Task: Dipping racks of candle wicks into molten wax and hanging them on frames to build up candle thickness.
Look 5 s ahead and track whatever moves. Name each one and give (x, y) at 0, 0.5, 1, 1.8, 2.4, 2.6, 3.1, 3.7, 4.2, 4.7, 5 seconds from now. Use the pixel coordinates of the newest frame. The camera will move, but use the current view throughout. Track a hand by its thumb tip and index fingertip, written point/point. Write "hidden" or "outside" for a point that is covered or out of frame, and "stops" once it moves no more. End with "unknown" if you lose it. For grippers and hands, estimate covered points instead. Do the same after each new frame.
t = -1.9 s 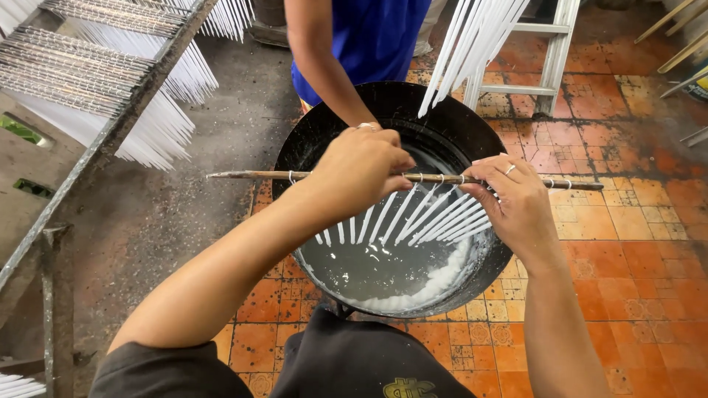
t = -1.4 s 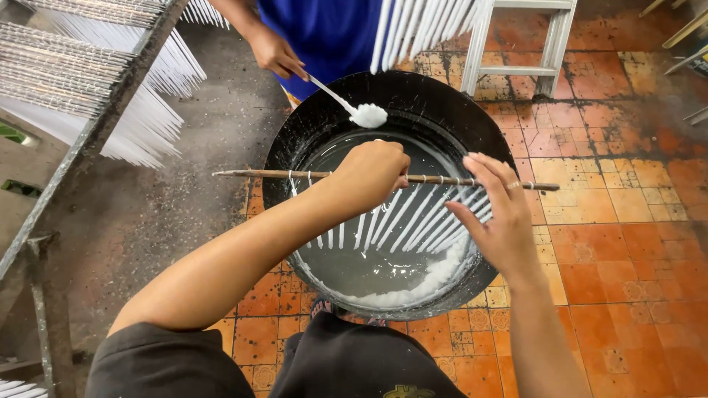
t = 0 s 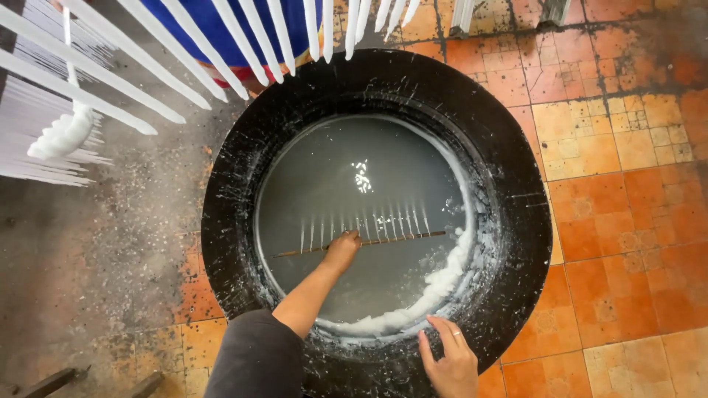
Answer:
wooden rod with hanging white candles: (361, 237) (367, 236) (377, 315) outside outside outside outside (384, 391) (365, 257) (361, 219) (364, 224)
left hand: (346, 249)/(354, 246) (365, 240)/(362, 243) (385, 294)/(377, 291) outside outside outside outside (396, 367)/(375, 360) (360, 247)/(348, 239) (360, 221)/(353, 219) (367, 225)/(358, 224)
right hand: (422, 334)/(427, 318) (424, 345)/(421, 331) (452, 303)/(455, 275) outside outside outside outside (439, 385)/(444, 387) (423, 365)/(427, 374) (421, 351)/(422, 358) (417, 356)/(423, 362)

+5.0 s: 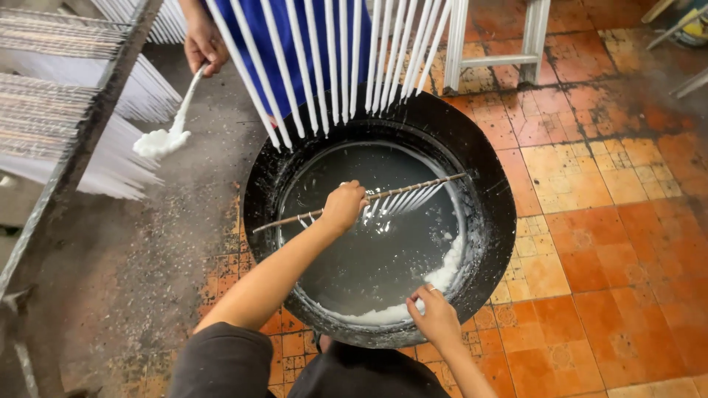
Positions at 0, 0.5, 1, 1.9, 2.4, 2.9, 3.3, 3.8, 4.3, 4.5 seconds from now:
wooden rod with hanging white candles: (365, 202) (380, 201) (388, 239) (391, 252) (396, 266) (394, 268) (382, 251) (376, 250) (373, 256) (373, 255)
left hand: (367, 203)/(360, 202) (383, 177)/(371, 171) (398, 212)/(386, 207) (401, 222)/(386, 218) (407, 236)/(392, 234) (410, 231)/(389, 235) (388, 215)/(370, 214) (371, 218)/(358, 219) (374, 232)/(358, 232) (373, 236)/(360, 232)
right hand: (407, 300)/(412, 307) (532, 162)/(519, 166) (473, 197)/(476, 191) (496, 226)/(513, 212) (498, 222)/(500, 232) (437, 285)/(439, 291) (418, 323)/(429, 338) (425, 312)/(433, 316) (432, 310)/(435, 314) (434, 309)/(432, 302)

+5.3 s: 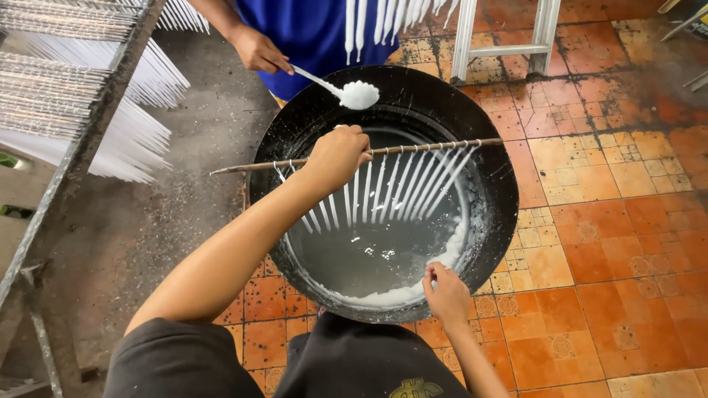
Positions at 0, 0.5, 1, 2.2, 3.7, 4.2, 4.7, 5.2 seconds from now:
wooden rod with hanging white candles: (367, 175) (361, 166) (368, 212) (377, 188) (415, 182) (418, 187) (421, 184) (413, 188)
left hand: (367, 157)/(359, 155) (363, 170)/(355, 171) (362, 224)/(363, 219) (380, 168)/(372, 164) (282, 267)/(276, 272) (335, 257)/(290, 220) (303, 252)/(303, 256) (427, 154)/(416, 140)
right hand: (428, 277)/(428, 274) (429, 270)/(429, 263) (429, 266)/(428, 262) (436, 171)/(441, 153) (541, 148)/(556, 125) (543, 156)/(560, 137) (532, 153)/(545, 137) (503, 158)/(511, 143)

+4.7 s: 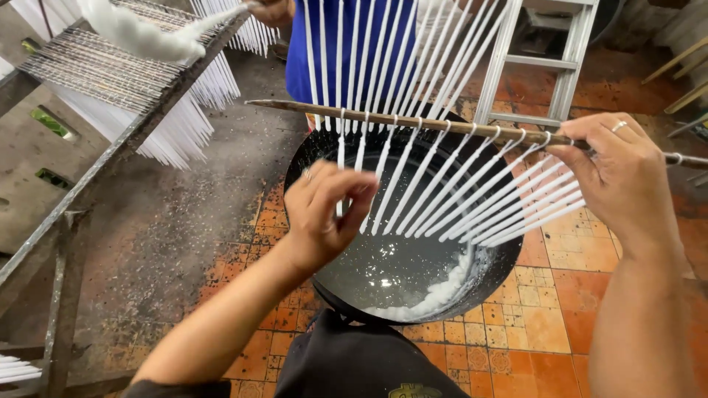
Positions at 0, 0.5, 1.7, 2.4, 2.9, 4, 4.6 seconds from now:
wooden rod with hanging white candles: (456, 168) (449, 173) (394, 207) (435, 161) (455, 164) (420, 191) (404, 200)
left hand: (368, 184)/(371, 182) (465, 144)/(457, 135) (391, 210)/(390, 207) (451, 134)/(440, 129) (487, 122)/(466, 117) (426, 168)/(416, 168) (411, 188)/(402, 187)
right hand: (549, 149)/(559, 140) (525, 155)/(531, 148) (427, 278)/(430, 274) (430, 288)/(427, 284) (430, 297)/(435, 311) (433, 296)/(432, 289) (527, 311)/(527, 306)

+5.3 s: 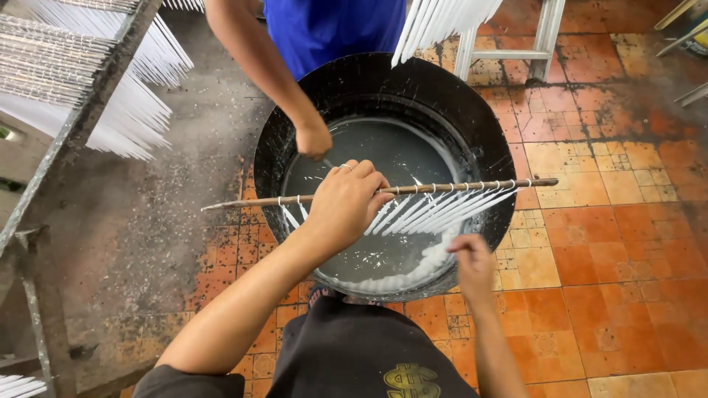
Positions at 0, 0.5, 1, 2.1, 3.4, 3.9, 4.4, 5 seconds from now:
wooden rod with hanging white candles: (385, 205) (382, 205) (382, 215) (369, 135) (369, 179) (380, 187) (414, 184) (428, 191)
left hand: (389, 195)/(380, 191) (387, 199)/(378, 197) (386, 212)/(379, 208) (374, 131)/(366, 127) (370, 183)/(366, 180) (381, 179)/(375, 177) (413, 155)/(396, 149) (439, 147)/(412, 139)
right hand: (458, 252)/(451, 255) (426, 260)/(422, 264) (425, 259)/(422, 265) (429, 258)/(426, 257) (428, 254)/(425, 255) (421, 255)/(421, 258) (418, 262)/(423, 270) (420, 267)/(424, 276)

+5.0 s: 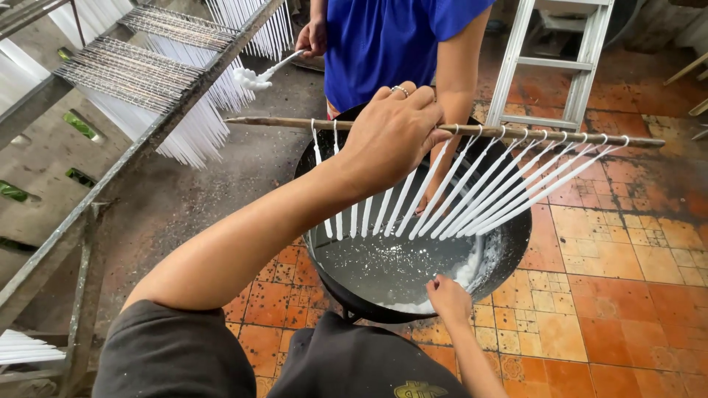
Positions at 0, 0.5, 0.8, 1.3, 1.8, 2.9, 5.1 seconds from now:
wooden rod with hanging white candles: (437, 169) (472, 129) (478, 91) (478, 85) (425, 138) (382, 194) hidden
left hand: (447, 133)/(428, 128) (491, 59)/(468, 58) outside outside/(478, 5) (430, 107)/(417, 104) (386, 195)/(383, 194) unknown

